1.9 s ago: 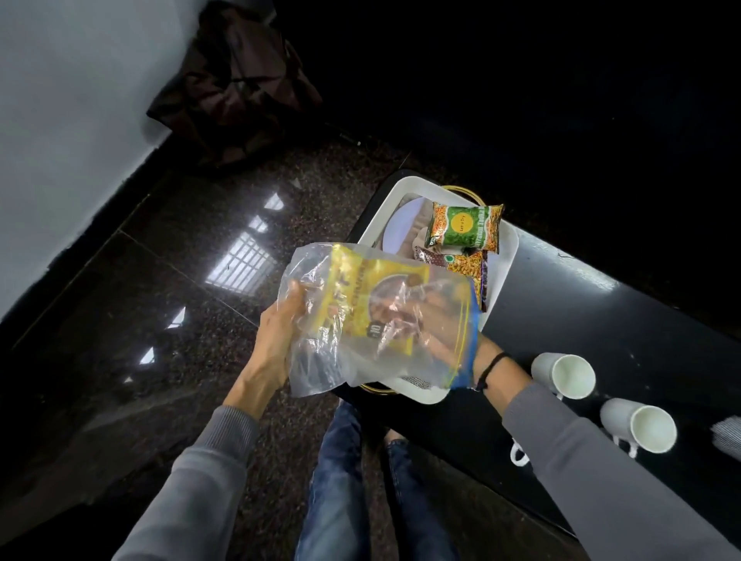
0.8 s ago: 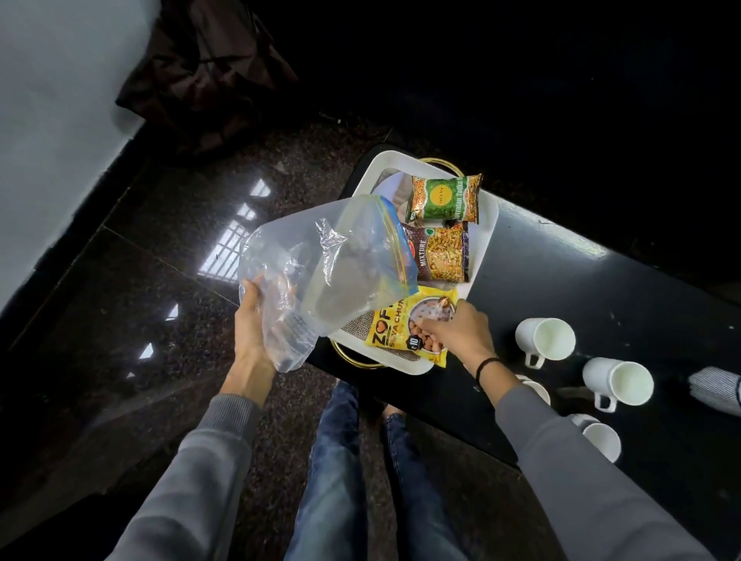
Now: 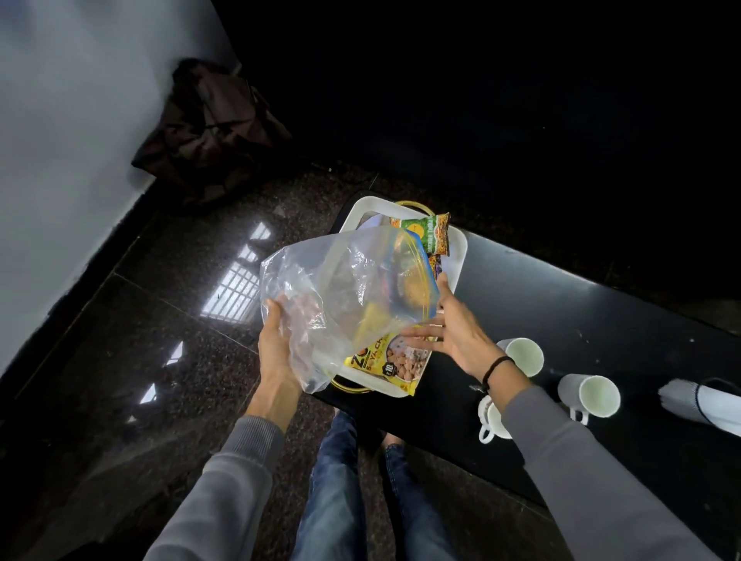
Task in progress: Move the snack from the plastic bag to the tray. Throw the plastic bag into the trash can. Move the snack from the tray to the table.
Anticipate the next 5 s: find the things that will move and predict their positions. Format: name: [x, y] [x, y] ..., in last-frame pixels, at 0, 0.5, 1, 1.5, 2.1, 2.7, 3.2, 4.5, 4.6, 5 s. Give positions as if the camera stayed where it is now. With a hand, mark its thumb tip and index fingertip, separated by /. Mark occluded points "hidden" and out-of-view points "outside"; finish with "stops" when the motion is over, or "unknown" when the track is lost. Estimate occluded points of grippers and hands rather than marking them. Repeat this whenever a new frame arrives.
clear plastic zip bag: [345, 298] [375, 259] [487, 267] [506, 281] [576, 344] outside outside [719, 472] stops
left hand: [279, 298]/[303, 299] [284, 269]/[296, 281] [452, 286]/[482, 261] [454, 263]/[479, 264] [630, 316]/[637, 318] outside outside outside outside [678, 478]/[668, 464]
right hand: [436, 279]/[412, 300] [525, 233]/[493, 256] [543, 227]/[507, 236] [589, 286]/[654, 207] [692, 357]/[722, 333] outside outside outside outside [692, 472]/[683, 472]

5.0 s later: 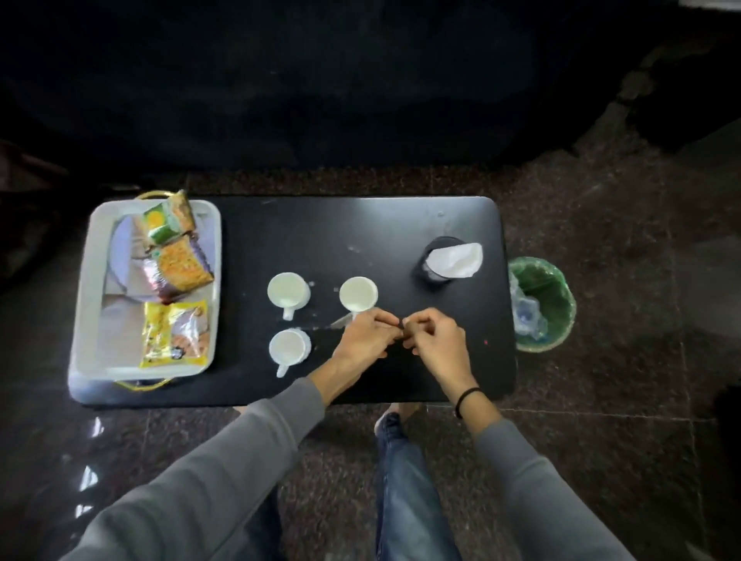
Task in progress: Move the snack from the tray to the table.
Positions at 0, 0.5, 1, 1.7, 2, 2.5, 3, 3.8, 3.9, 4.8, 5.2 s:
green snack packet: [164, 220] [164, 220] [164, 220] [155, 211] [185, 207] [272, 226] stops
brown mixture snack packet: [176, 267] [176, 267] [176, 267] [176, 267] [176, 267] [176, 267] [176, 267] [176, 267] [178, 268] [183, 249] [265, 226]
left hand: [402, 334]/[399, 326] [189, 310]/[189, 307] [135, 263]/[135, 257] [135, 212]/[137, 209] [174, 204]/[163, 187] [260, 219]/[260, 214] [267, 220]/[261, 214] [160, 250]/[150, 236] [152, 263]/[132, 250] [151, 221]/[156, 217] [240, 193]/[229, 177]
right hand: [410, 324]/[405, 327] [191, 301]/[191, 305] [172, 237]/[186, 235] [154, 212]/[173, 210] [187, 231]/[214, 210] [267, 233]/[283, 230] [282, 222]/[297, 224] [184, 250]/[201, 237] [179, 257]/[199, 239] [171, 259]/[184, 234] [241, 233]/[255, 220]

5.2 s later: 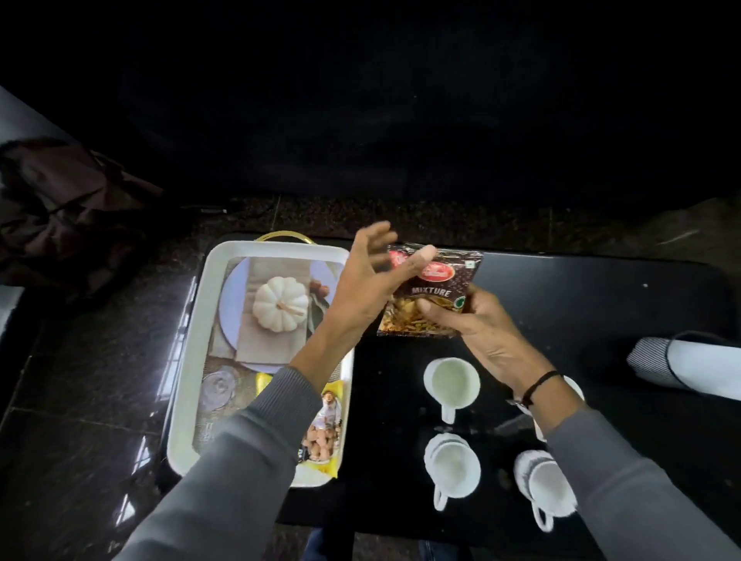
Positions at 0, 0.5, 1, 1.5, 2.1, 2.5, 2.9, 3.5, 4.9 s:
yellow soya chunks packet: [315, 425] [315, 425] [315, 425] [315, 425] [315, 425] [282, 426] [258, 349] [426, 306] [575, 299]
brown mixture snack packet: [427, 293] [511, 294] [497, 300] [498, 295] stops
left hand: [428, 257]/[398, 228] [512, 297]/[486, 284] [493, 299]/[488, 261] [474, 306]/[479, 279] [276, 381]/[264, 367] [262, 377]/[253, 409] [239, 360]/[238, 344] [404, 290]/[407, 290] [567, 324]/[546, 296]
right hand: [418, 309]/[420, 287] [520, 289]/[515, 292] [519, 288]/[524, 284] [520, 296]/[531, 292] [300, 387]/[311, 373] [270, 413]/[287, 395] [290, 362]/[296, 338] [441, 272]/[432, 279] [601, 297]/[611, 291]

